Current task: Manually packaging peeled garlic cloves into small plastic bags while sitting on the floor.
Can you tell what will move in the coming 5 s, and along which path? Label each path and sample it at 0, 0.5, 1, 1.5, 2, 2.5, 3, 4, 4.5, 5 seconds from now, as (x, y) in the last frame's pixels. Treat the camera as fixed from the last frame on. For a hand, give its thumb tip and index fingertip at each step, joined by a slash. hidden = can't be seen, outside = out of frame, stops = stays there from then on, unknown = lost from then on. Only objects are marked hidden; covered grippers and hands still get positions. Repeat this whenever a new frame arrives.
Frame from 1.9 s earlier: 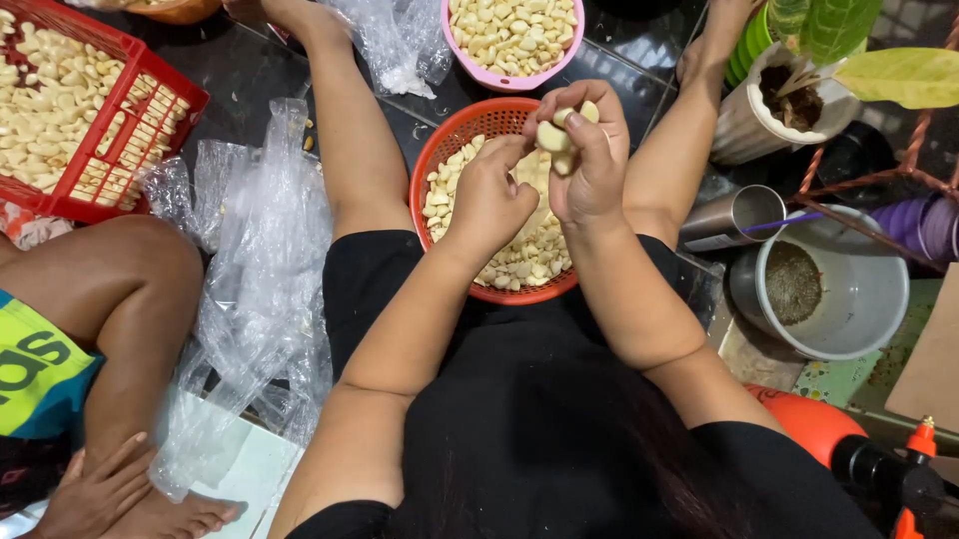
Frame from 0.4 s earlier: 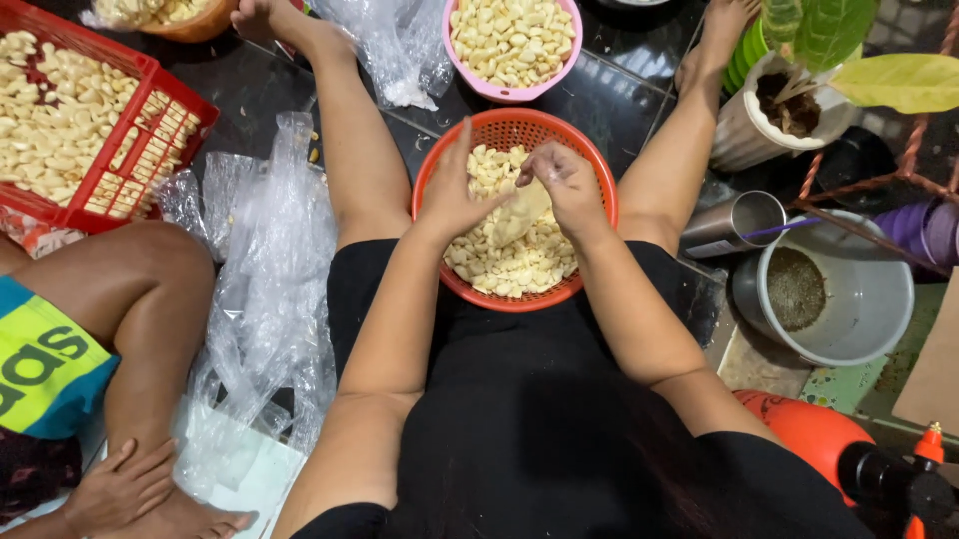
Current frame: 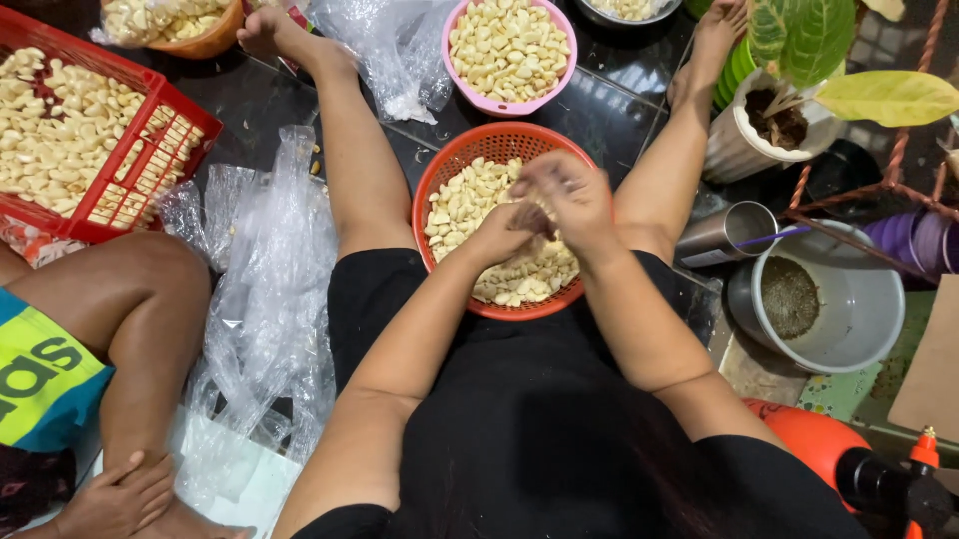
small clear plastic bag: (527, 247) (511, 259) (512, 245) (536, 227) (517, 217) (527, 242) (536, 239) (534, 232) (530, 236) (523, 243)
left hand: (548, 226)/(550, 216) (232, 34)/(245, 15) unknown
right hand: (538, 166)/(524, 165) (552, 231)/(492, 216) (602, 227)/(602, 228) (523, 192)/(513, 186) (538, 180)/(534, 195) (535, 184)/(538, 189) (533, 214)/(542, 217) (544, 207)/(531, 185) (529, 227)/(536, 180) (510, 238)/(523, 193)

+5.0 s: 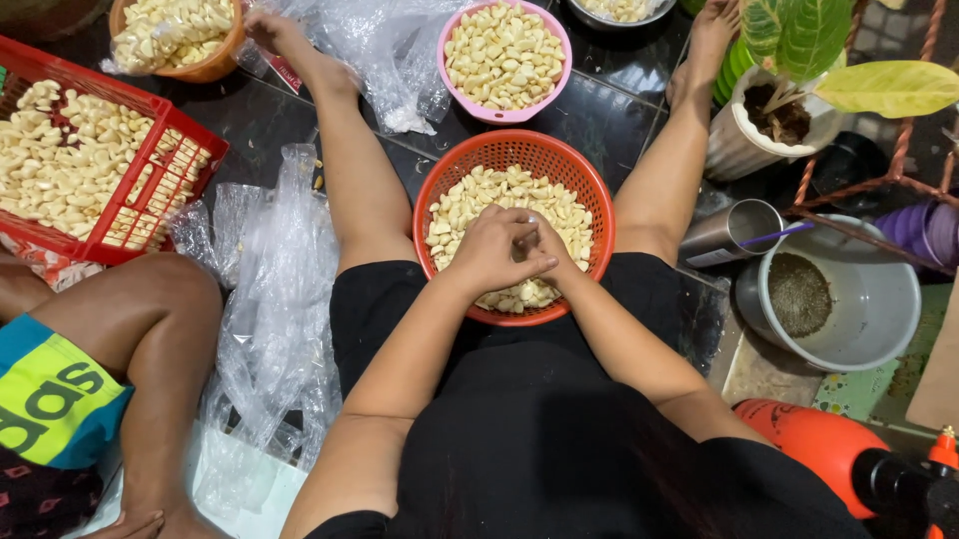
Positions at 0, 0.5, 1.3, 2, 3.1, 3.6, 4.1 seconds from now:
small clear plastic bag: (523, 250) (519, 258) (571, 124) outside stops
small clear plastic bag: hidden hidden hidden hidden (422, 194) (509, 185) (497, 168)
left hand: (555, 264)/(537, 229) (541, 262)/(522, 244) (464, 192)/(456, 180) (296, 267)/(265, 266) (449, 238)/(455, 238) (461, 224)/(442, 199) (500, 178)/(493, 183)
right hand: (509, 245)/(520, 200) (505, 249)/(503, 243) unknown

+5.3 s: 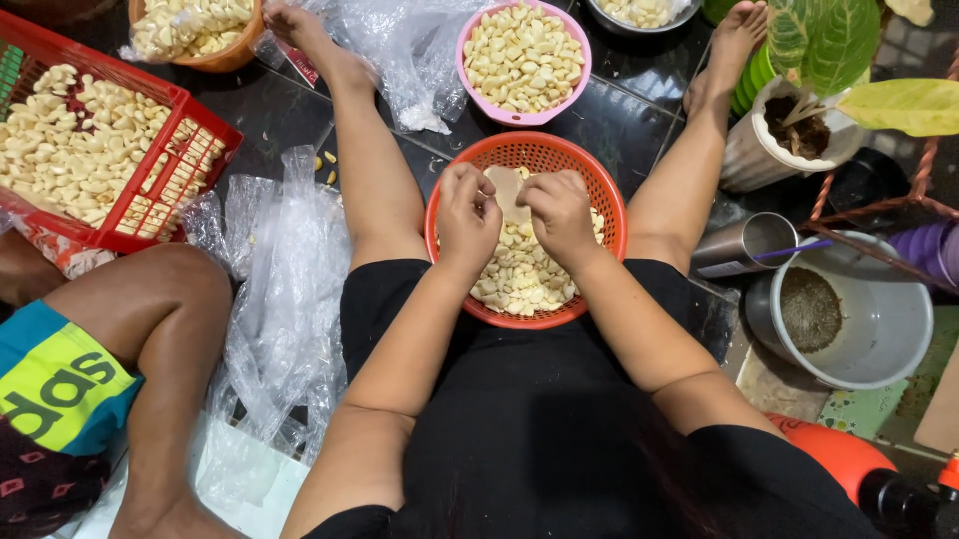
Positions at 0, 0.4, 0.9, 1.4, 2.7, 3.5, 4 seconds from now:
small clear plastic bag: (506, 192) (510, 195) (476, 174) (479, 170) (473, 194) (547, 202) (537, 203)
handful of peeled garlic cloves: hidden hidden hidden hidden (532, 225) (576, 150) (562, 161)
left hand: (488, 198)/(487, 195) (494, 207)/(501, 210) (447, 187)/(456, 153) (447, 183)/(455, 147) (446, 202)/(456, 162) (526, 208)/(541, 176) (517, 211)/(529, 173)
right hand: (533, 191)/(519, 202) (523, 198)/(523, 194) (497, 209)/(514, 169) (465, 272)/(474, 229) (517, 228)/(519, 221) (585, 127)/(584, 118) (576, 139)/(569, 141)

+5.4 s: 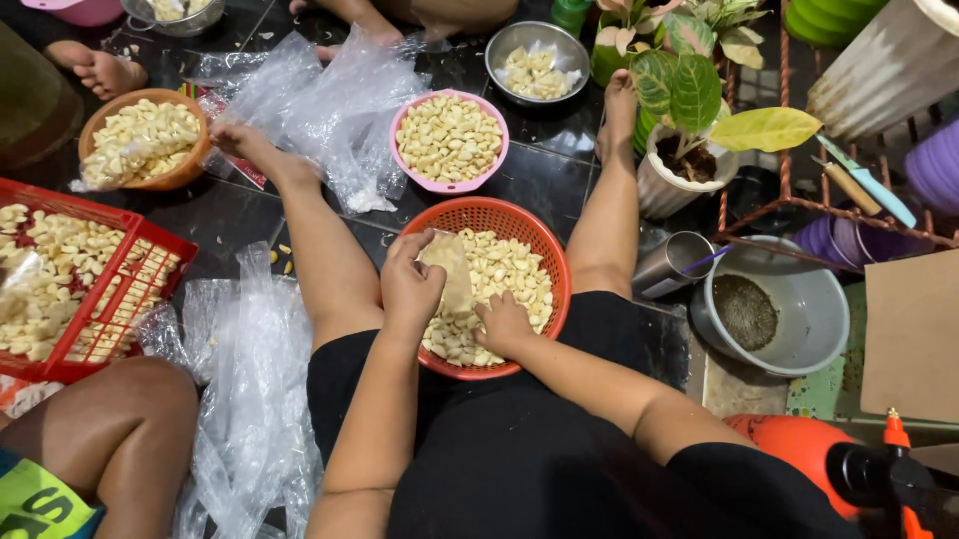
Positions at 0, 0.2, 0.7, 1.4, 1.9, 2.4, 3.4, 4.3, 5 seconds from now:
small clear plastic bag: (450, 271) (450, 273) (449, 272) (465, 268) (467, 264) (463, 269) (441, 273) (440, 257) (451, 343)
handful of peeled garlic cloves: hidden hidden (489, 306) (505, 213) (474, 222) hidden hidden hidden hidden
left hand: (429, 273)/(431, 231) (429, 274)/(430, 232) (428, 274)/(430, 233) (450, 274)/(453, 236) (454, 274)/(455, 237) (449, 274)/(452, 239) (428, 270)/(432, 233) (481, 299)/(454, 255) (479, 310)/(475, 308)
right hand: (470, 333)/(480, 312) (468, 334)/(482, 313) (479, 312)/(486, 305) (521, 176)/(502, 184) (483, 201)/(469, 202) (464, 219)/(453, 222) (438, 247)/(429, 232) (437, 261)/(451, 266) (466, 294)/(460, 287)

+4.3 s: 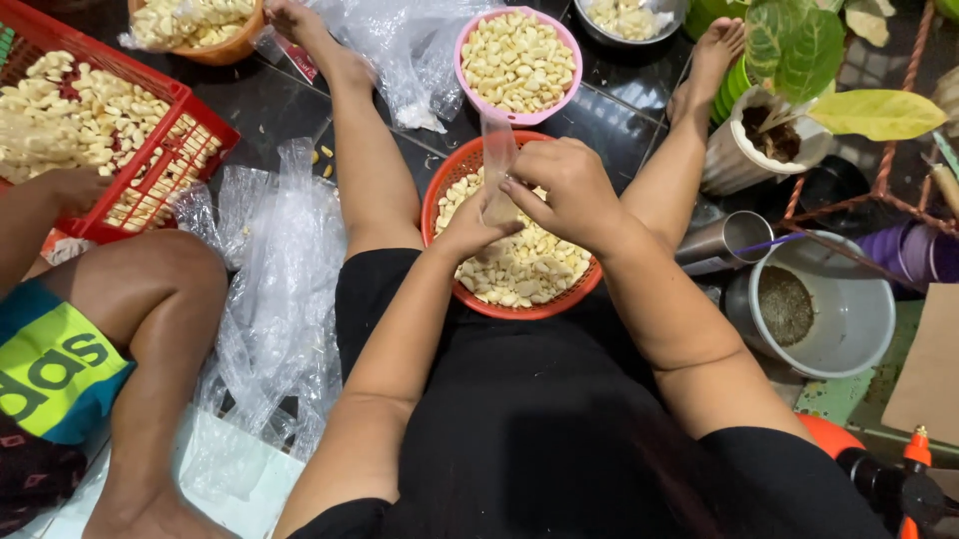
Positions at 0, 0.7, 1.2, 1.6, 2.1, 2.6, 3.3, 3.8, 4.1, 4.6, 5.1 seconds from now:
small clear plastic bag: (499, 180) (492, 276) (497, 263) (546, 255) (494, 212) (526, 228) (544, 244) (550, 236) (554, 236) (548, 235) (535, 247)
left hand: (527, 234)/(507, 184) (522, 246)/(517, 244) (513, 248)/(509, 252) (555, 210)/(553, 216) (470, 176)/(470, 180) (533, 217)/(527, 212) (535, 256)/(530, 240) (543, 259)/(545, 226) (562, 258)/(554, 215) (559, 253)/(557, 214) (551, 259)/(541, 231)
right hand: (504, 179)/(518, 187) (517, 225)/(511, 216) (566, 251)/(583, 231) (539, 203)/(530, 196) (472, 232)/(463, 236) (526, 194)/(532, 201) (531, 226)/(542, 224) (545, 209)/(547, 213) (550, 202)/(551, 205) (543, 227)/(536, 194) (518, 240)/(514, 220)

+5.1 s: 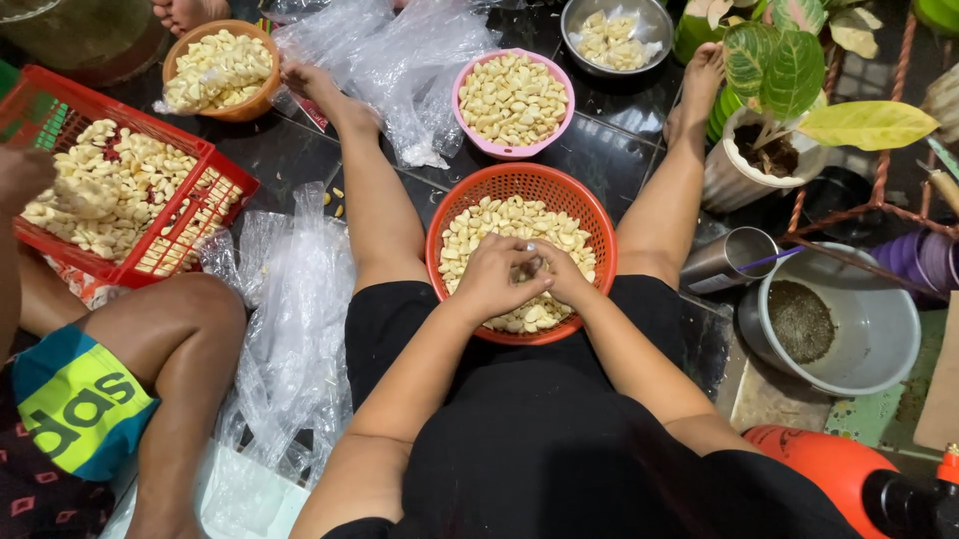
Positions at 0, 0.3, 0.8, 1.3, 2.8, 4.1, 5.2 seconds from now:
small clear plastic bag: (524, 273) (530, 275) (524, 255) (624, 33) stops
small clear plastic bag: hidden hidden hidden hidden (343, 219) (498, 225) (507, 245)
left hand: (547, 283)/(538, 257) (543, 290)/(531, 271) (534, 274)/(525, 237) (484, 257)/(477, 233) (317, 275)/(311, 253) (525, 256)/(514, 250) (528, 274)/(525, 269)
right hand: (519, 267)/(515, 248) (512, 271)/(507, 249) (539, 242)/(538, 251) (686, 28)/(675, 29) (543, 192)/(534, 181) (520, 272)/(519, 262) (540, 254)/(539, 251)

